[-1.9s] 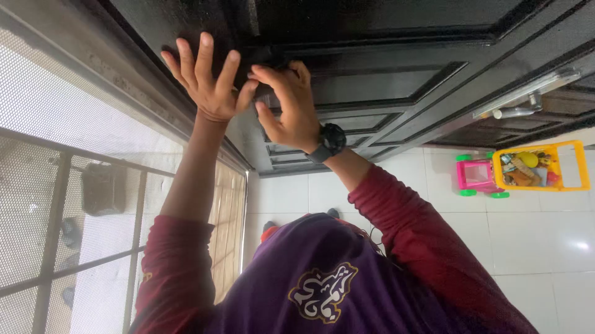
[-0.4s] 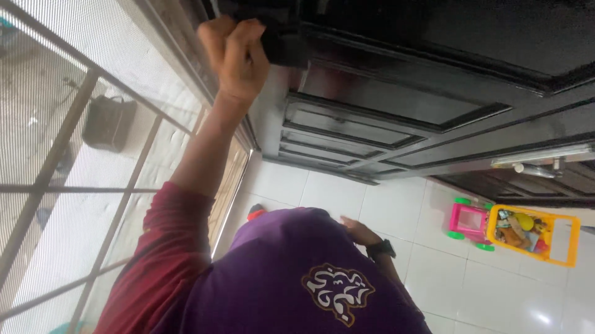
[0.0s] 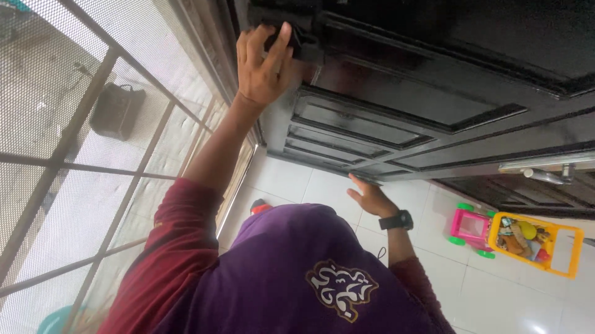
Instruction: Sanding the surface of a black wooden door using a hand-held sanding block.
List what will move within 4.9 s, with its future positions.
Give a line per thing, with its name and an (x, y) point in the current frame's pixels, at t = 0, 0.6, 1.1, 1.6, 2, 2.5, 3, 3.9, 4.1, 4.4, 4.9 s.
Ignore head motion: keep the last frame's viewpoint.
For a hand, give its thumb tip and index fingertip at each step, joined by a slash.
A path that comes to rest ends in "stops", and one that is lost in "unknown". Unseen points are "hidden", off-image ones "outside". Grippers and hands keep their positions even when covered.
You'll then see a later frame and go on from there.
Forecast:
black sanding block: (296, 35) (316, 39) (373, 57) (432, 79) (536, 114) (585, 119) outside (584, 116) (554, 106) (522, 99) (515, 98)
left hand: (286, 47)/(286, 26) (308, 44)/(316, 20) (359, 53)/(372, 31) (380, 52)/(390, 51) (372, 4)/outside (352, 5)/outside (349, 2)/outside (359, 4)/outside (360, 6)/outside (357, 5)/outside (353, 0)/outside
right hand: (347, 191)/(350, 174) (316, 142)/(312, 116) (352, 67)/(366, 53) (423, 67)/(441, 80) (542, 109)/(540, 124) (566, 116)/outside (589, 112)/outside (568, 107)/(593, 118) (534, 102)/(568, 108) (493, 97)/(531, 96) (462, 96)/(526, 94)

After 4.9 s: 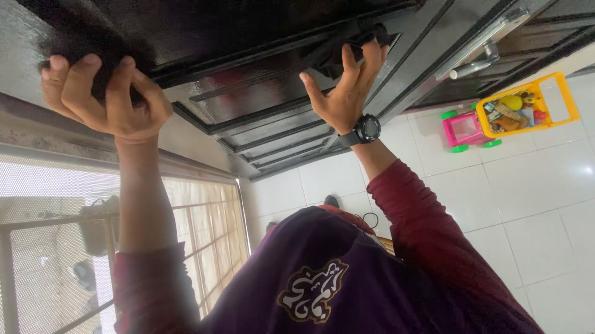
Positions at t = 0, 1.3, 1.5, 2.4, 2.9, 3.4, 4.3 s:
black sanding block: (342, 54) (405, 30) (404, 28) (410, 24) outside (409, 21) (433, 7)
right hand: (304, 76)/(344, 47) (376, 53)/(410, 25) (374, 47)/(410, 22) (387, 45)/(424, 20) outside (384, 35)/(424, 9) (415, 6)/outside

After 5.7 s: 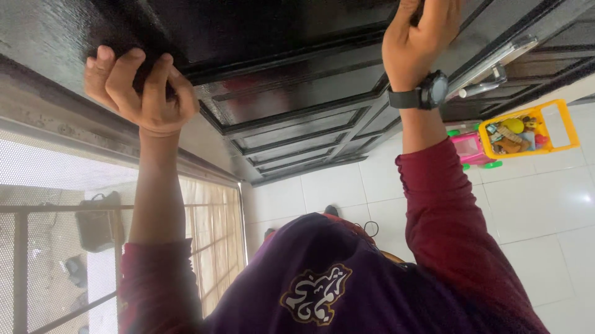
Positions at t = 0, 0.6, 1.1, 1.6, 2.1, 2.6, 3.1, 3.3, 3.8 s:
black sanding block: hidden (398, 19) (362, 26) (349, 28) (336, 29) (312, 36) (280, 38) (267, 39) (234, 45)
left hand: (165, 70)/(168, 62) (170, 69)/(172, 61) (173, 70)/(172, 61) (171, 71)/(173, 61) (171, 71)/(171, 60) (176, 72)/(176, 61) (182, 73)/(180, 62) (183, 73)/(181, 61) (189, 75)/(183, 61)

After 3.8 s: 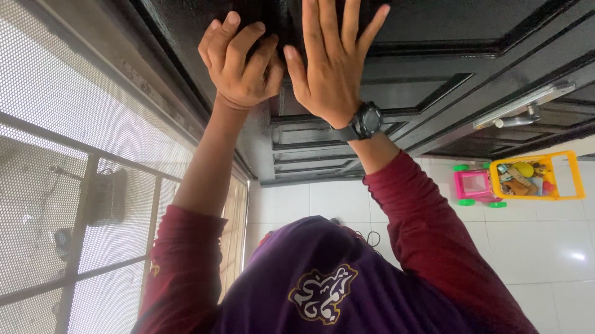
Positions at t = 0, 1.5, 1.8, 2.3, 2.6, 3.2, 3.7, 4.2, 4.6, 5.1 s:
black sanding block: (321, 28) (372, 31) (387, 39) (450, 26) (450, 33) (453, 32) (461, 22) (447, 27) (422, 25) (389, 20)
left hand: (272, 51)/(272, 36) (253, 45)/(255, 36) (252, 44)/(256, 31) (247, 42)/(251, 32) (247, 40)/(246, 19) (252, 42)/(242, 9) (249, 42)/(246, 11) (251, 38)/(254, 13) stops
right hand: (291, 44)/outside (338, 34)/outside (356, 63)/(387, 18) (424, 29)/outside (430, 42)/(464, 8) (428, 43)/(471, 11) (440, 20)/outside (421, 32)/outside (389, 41)/outside (351, 31)/outside

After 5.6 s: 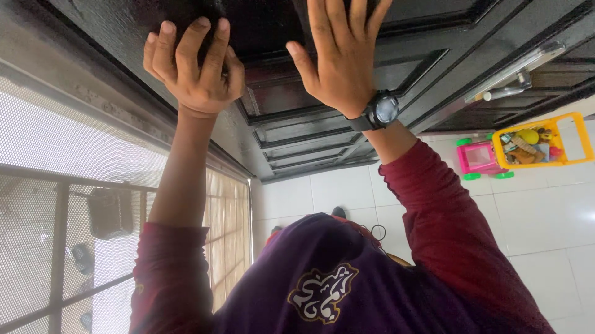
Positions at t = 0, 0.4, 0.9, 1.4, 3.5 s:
black sanding block: (337, 17) (338, 22) (389, 15) (420, 13) hidden
left hand: (223, 49)/(223, 21) (225, 53)/(227, 27) (236, 70)/(241, 43) (236, 67)/(240, 43) (270, 86)/(285, 65)
right hand: (297, 46)/outside (308, 60)/(325, 10) (357, 33)/outside (387, 31)/outside unknown

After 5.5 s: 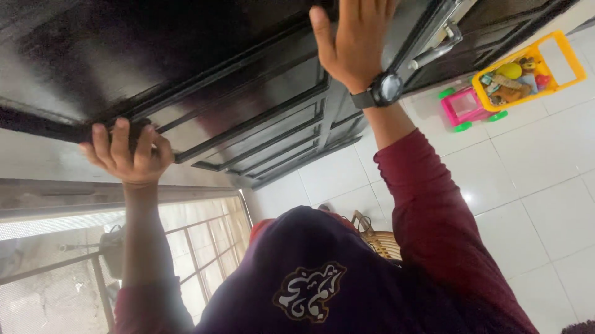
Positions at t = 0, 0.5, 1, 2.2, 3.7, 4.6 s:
black sanding block: hidden (345, 19) (342, 11) (350, 37) (333, 18) outside
left hand: (148, 134)/(150, 127) (142, 135)/(147, 130) (140, 142)/(139, 138) (132, 133)/(134, 125) (100, 175)/(69, 168) (99, 163)/(69, 157)

